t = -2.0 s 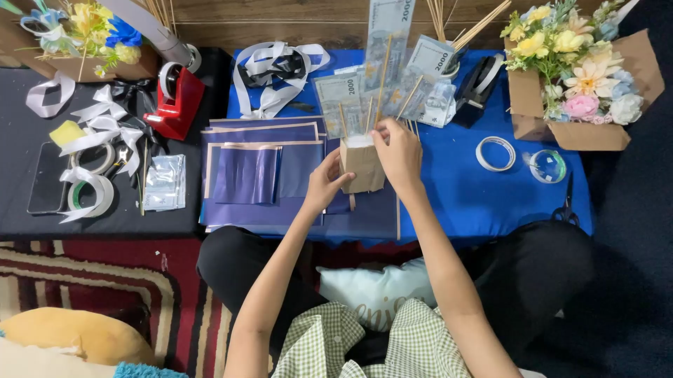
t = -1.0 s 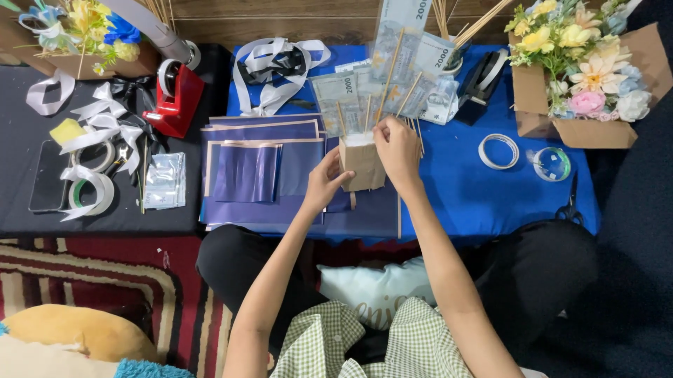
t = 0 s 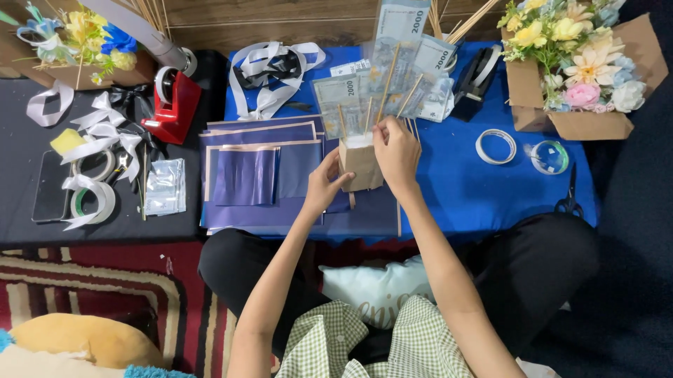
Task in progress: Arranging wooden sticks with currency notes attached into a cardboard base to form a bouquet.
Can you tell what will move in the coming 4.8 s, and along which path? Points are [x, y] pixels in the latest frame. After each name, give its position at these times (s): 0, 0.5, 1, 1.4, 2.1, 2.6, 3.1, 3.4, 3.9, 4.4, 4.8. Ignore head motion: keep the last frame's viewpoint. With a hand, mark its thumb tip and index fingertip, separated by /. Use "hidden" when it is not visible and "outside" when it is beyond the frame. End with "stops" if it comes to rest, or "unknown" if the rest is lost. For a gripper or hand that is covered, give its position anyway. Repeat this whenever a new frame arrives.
wooden stick with 2000 banknote: [394, 60] [390, 62] [395, 64] [390, 66] [378, 72] stops

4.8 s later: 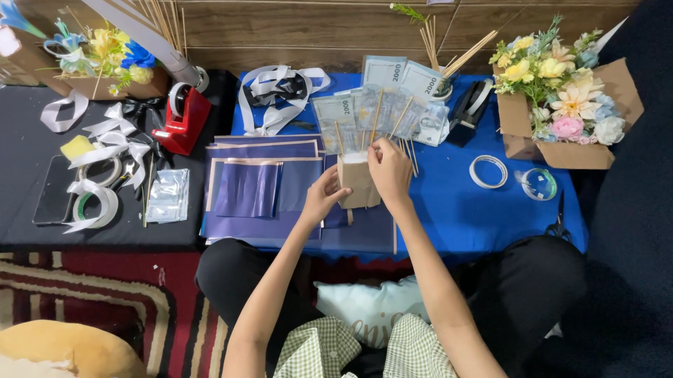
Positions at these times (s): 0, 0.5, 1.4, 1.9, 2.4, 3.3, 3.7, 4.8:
wooden stick with 2000 banknote: [381, 97] [376, 96] [366, 100] stops
wooden stick with 2000 banknote: hidden hidden [433, 125] [433, 125] [459, 97] [364, 72] [364, 69] [360, 74]
right hand: [371, 150]/[373, 151] [368, 149]/[373, 152] [434, 152]/[431, 150] [416, 159]/[417, 159] [436, 158]/[439, 157] [358, 148]/[362, 146] [360, 149]/[364, 148] [358, 153]/[362, 153]

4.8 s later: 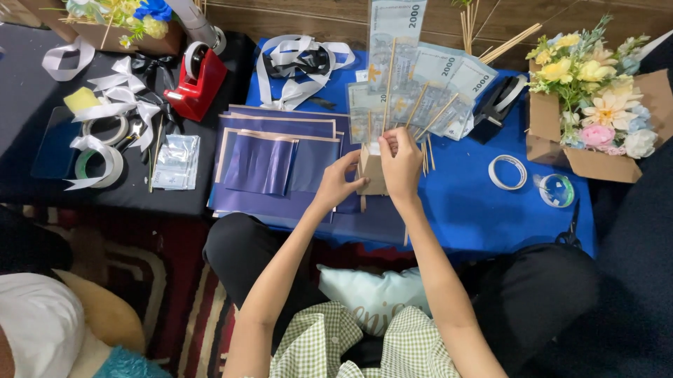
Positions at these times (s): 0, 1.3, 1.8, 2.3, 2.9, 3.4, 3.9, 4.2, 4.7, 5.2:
wooden stick with 2000 banknote: [393, 53] [381, 66] [386, 66] [390, 71] [390, 73] [391, 73] [388, 72] [383, 72] [384, 77] [387, 77]

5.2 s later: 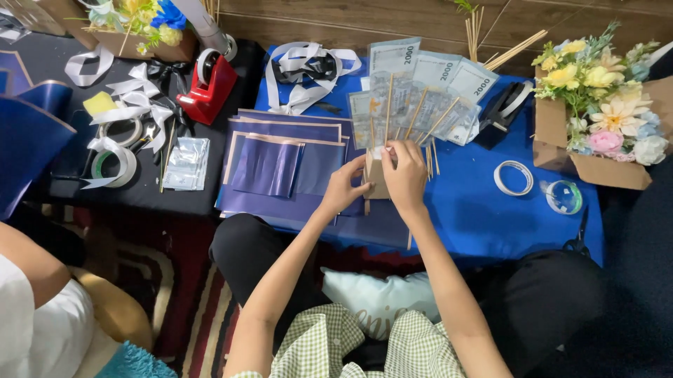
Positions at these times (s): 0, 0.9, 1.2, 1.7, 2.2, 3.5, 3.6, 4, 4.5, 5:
wooden stick with 2000 banknote: [391, 83] [394, 80] [388, 81] [390, 82] [391, 84] [392, 87] [393, 87] [395, 88] [401, 88] [416, 69]
right hand: [385, 149]/[388, 148] [385, 146]/[389, 149] [384, 149]/[388, 151] [385, 149]/[389, 149] [384, 146]/[390, 151] [385, 146]/[389, 147] [386, 146]/[389, 149] [387, 146]/[389, 149] [389, 148]/[391, 150] [396, 131]/[397, 132]

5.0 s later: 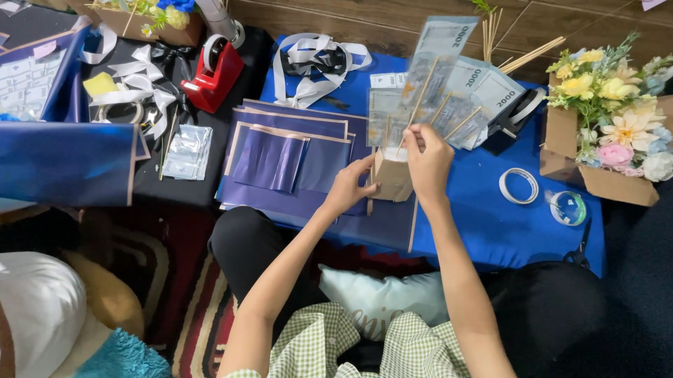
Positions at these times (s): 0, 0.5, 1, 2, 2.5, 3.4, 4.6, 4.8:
wooden stick with 2000 banknote: [432, 68] [421, 61] [420, 64] [415, 81] [426, 83] [421, 84] [410, 85] [410, 85]
right hand: [406, 132]/[407, 133] [404, 127]/[405, 128] [404, 130]/[405, 133] [400, 144]/[401, 148] [404, 143]/[404, 147] [402, 142]/[404, 146] [398, 146]/[400, 148] [397, 148]/[400, 148]

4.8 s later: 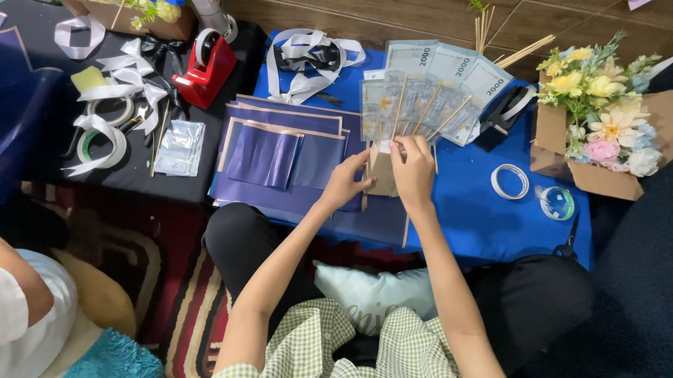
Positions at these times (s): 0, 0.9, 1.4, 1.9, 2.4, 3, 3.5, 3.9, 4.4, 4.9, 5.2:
wooden stick with 2000 banknote: [405, 81] [404, 83] [402, 82] [406, 82] [418, 62] stops
wooden stick with 2000 banknote: hidden hidden hidden hidden [466, 122] [466, 122] [466, 122] [466, 122] [466, 122] [466, 122] [471, 101]
left hand: [375, 180]/[376, 147] [376, 179]/[376, 146] [375, 181]/[375, 147] [376, 180]/[376, 147] [378, 176]/[376, 144] [380, 175]/[376, 142] [380, 176]/[377, 142] [381, 174]/[376, 142] [373, 167]/[363, 138] stops
right hand: [392, 144]/[395, 144] [391, 145]/[395, 145] [390, 145]/[394, 145] [391, 144]/[394, 145] [424, 144]/[423, 142] [389, 140]/[393, 140] [389, 140]/[394, 142] [419, 140]/[416, 136] [440, 160]/[441, 164] [441, 163]/[440, 161] [444, 165]/[445, 163]

